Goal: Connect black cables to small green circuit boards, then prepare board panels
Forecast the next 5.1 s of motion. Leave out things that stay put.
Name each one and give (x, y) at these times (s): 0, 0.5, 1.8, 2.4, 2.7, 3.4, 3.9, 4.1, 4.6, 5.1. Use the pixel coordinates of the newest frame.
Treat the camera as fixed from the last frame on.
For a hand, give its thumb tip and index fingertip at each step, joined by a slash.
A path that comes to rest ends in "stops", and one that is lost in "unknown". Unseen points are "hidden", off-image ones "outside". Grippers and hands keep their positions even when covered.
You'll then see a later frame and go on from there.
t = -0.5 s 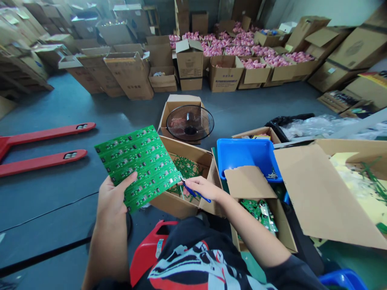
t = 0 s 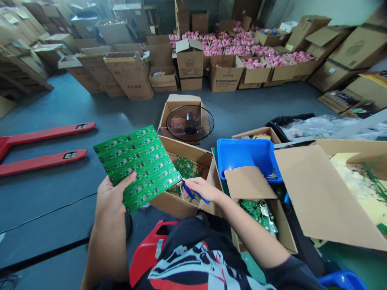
green circuit board panel: (137, 167) (136, 166) (279, 196) outside outside outside outside outside outside outside
blue-handled cutting pliers: (191, 191) (192, 192) (261, 276) outside outside stops
left hand: (140, 174)/(129, 167) (140, 172)/(130, 166) (277, 189)/(272, 184) outside unknown
right hand: (186, 181)/(177, 190) (182, 177)/(182, 191) (266, 287)/(267, 282) outside outside outside outside outside outside outside

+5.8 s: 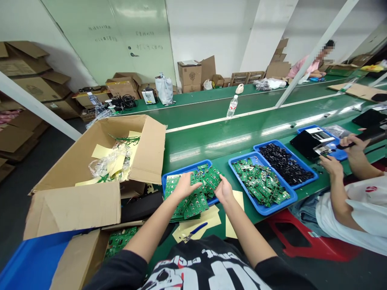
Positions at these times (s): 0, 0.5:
left hand: (202, 184)/(196, 178) (212, 179)/(210, 178)
right hand: (218, 172)/(210, 173) (210, 173)/(210, 178)

